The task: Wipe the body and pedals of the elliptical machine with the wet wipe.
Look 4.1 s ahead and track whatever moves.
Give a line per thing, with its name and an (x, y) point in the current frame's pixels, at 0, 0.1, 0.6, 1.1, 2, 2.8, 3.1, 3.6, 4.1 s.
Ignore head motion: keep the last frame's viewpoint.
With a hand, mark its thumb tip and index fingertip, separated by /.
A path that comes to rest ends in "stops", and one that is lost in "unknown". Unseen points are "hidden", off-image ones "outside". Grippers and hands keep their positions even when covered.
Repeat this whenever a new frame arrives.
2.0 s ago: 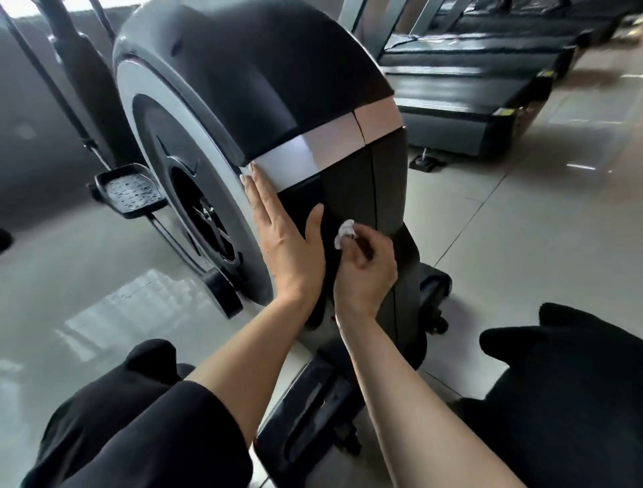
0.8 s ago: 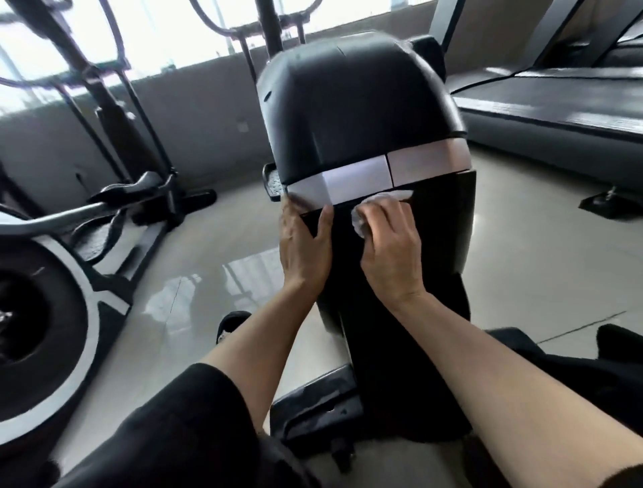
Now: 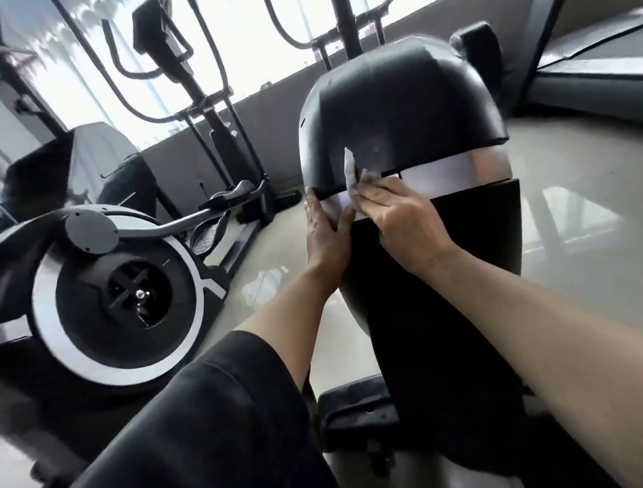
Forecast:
white wet wipe: (354, 174) (359, 187) (344, 150) (327, 124) (325, 80) (302, 73) (309, 69) (354, 50) (323, 79)
left hand: (353, 204)/(308, 187) (350, 205)/(307, 187) (308, 193)/(298, 172) (309, 152)/(303, 137) (302, 107)/(306, 97) stops
right hand: (376, 209)/(358, 194) (383, 218)/(360, 208) (359, 178)/(351, 169) (345, 146)/(333, 140) (356, 96)/(331, 93) (318, 84)/(304, 67) (324, 75)/(328, 86) (359, 46)/(346, 51) (326, 81)/(332, 87)

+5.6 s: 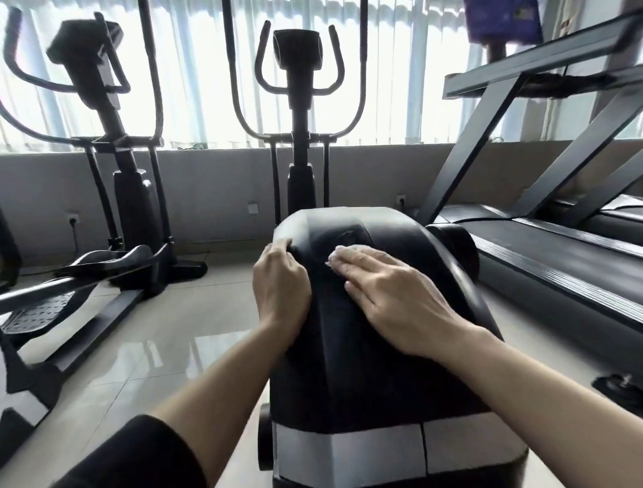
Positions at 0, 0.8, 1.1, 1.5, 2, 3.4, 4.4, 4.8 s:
white wet wipe: (337, 255) (443, 341) (467, 378) (496, 422) (502, 364) outside outside outside
left hand: (279, 256)/(285, 240) (402, 385)/(386, 334) (429, 397)/(403, 342) (470, 442)/(428, 390) outside outside outside outside
right hand: (343, 274)/(331, 252) (462, 391)/(438, 344) (490, 435)/(461, 383) (523, 472)/(489, 418) (525, 400)/(491, 358) outside outside outside

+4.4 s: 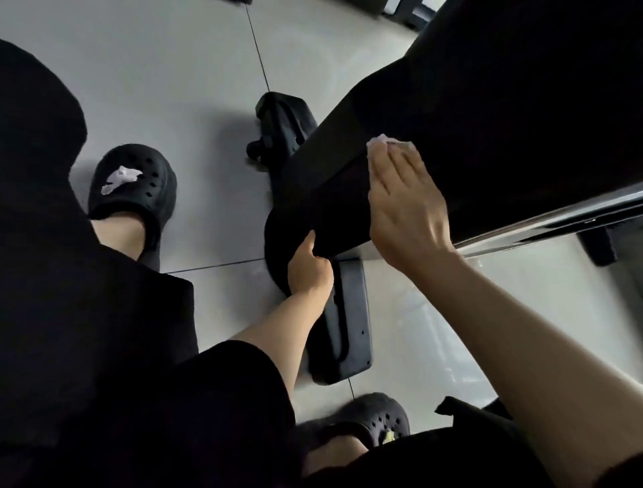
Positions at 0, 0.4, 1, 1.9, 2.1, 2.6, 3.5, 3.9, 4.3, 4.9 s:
white wet wipe: (387, 143) (334, 242) (331, 313) (352, 358) (352, 346) (356, 278) (348, 382) (340, 353) (333, 279) (387, 247)
left hand: (310, 262)/(309, 228) (305, 280)/(302, 258) (312, 318)/(313, 283) (329, 351)/(317, 309) (322, 344)/(318, 307) (332, 314)/(332, 283) (299, 343)/(313, 312) (290, 337)/(300, 304) (299, 293)/(314, 267) (358, 224)/(357, 188)
right hand: (380, 190)/(379, 142) (343, 271)/(334, 254) (333, 326)/(329, 317) (354, 377)/(350, 359) (354, 363)/(350, 350) (355, 295)/(352, 275) (345, 390)/(347, 382) (343, 362)/(335, 362) (333, 297)/(329, 288) (377, 250)/(382, 247)

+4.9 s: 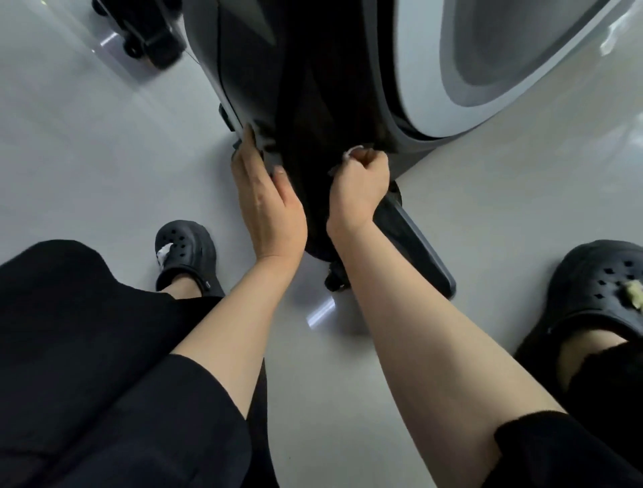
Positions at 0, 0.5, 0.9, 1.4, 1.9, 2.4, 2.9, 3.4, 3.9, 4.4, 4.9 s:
white wet wipe: (353, 153) (296, 4) hidden hidden hidden hidden hidden hidden hidden hidden hidden
left hand: (272, 163)/(247, 129) (244, 18)/outside unknown
right hand: (345, 165)/(345, 158) (306, 42)/(306, 27) unknown

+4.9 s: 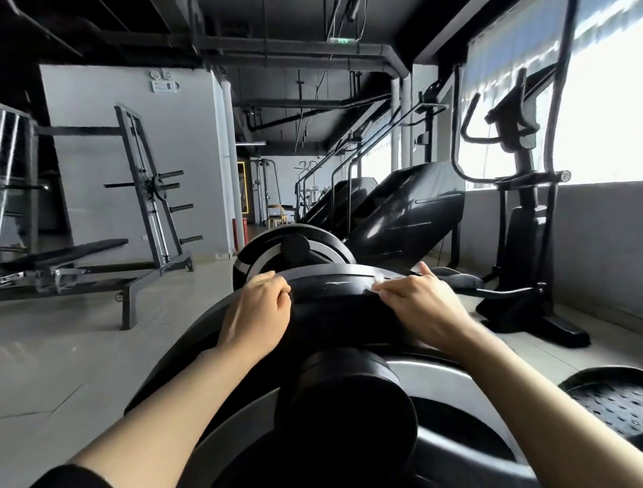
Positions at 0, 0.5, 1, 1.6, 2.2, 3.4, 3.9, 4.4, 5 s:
white wet wipe: (378, 284) (325, 273) (313, 275) (349, 283) (374, 264) (323, 281) (266, 291) (276, 278) (298, 277)
left hand: (278, 287)/(286, 291) (294, 277)/(293, 270) (295, 277)/(289, 269) (293, 279)/(289, 267) (289, 277)/(284, 268) (240, 292)/(241, 282) (233, 297)/(232, 289) (235, 298)/(234, 290) (250, 297)/(267, 291)
right hand: (381, 281)/(367, 284) (323, 273)/(314, 278) (317, 280)/(302, 278) (359, 284)/(339, 287) (376, 261)/(367, 253) (331, 284)/(319, 287) (286, 297)/(263, 298) (302, 276)/(277, 282) (326, 277)/(299, 279)

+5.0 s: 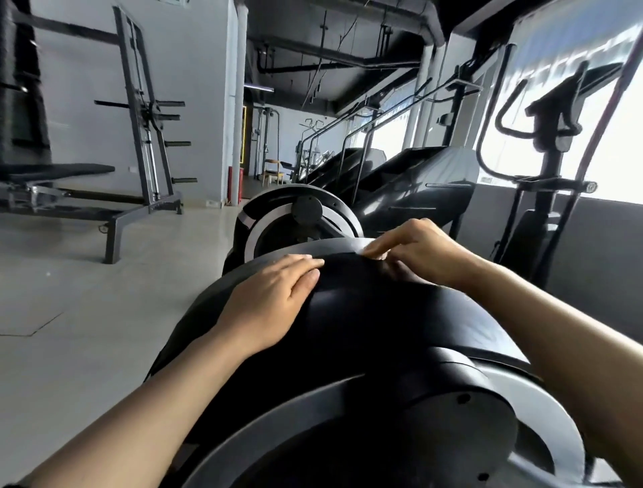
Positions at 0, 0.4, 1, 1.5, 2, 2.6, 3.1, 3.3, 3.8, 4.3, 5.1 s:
white wet wipe: (362, 252) (477, 288) (517, 306) (481, 280) (512, 309) (545, 346) (569, 365) (600, 392) (566, 352) (539, 320) (571, 432)
left hand: (321, 269)/(325, 261) (393, 251)/(397, 238) (445, 264)/(448, 268) (456, 267)/(449, 274) (468, 283)/(452, 288) (484, 340)/(490, 296) (537, 362)/(537, 314) (553, 352)/(560, 323) (580, 356)/(526, 342) (564, 352)/(526, 337) (514, 451)/(531, 400)
right hand: (395, 257)/(362, 254) (501, 310)/(482, 293) (528, 317)/(508, 303) (497, 295)/(476, 280) (530, 337)/(507, 312) (567, 397)/(539, 345) (577, 406)/(557, 367) (611, 438)/(588, 390) (585, 400)/(564, 377) (543, 341)/(523, 319) (571, 443)/(567, 436)

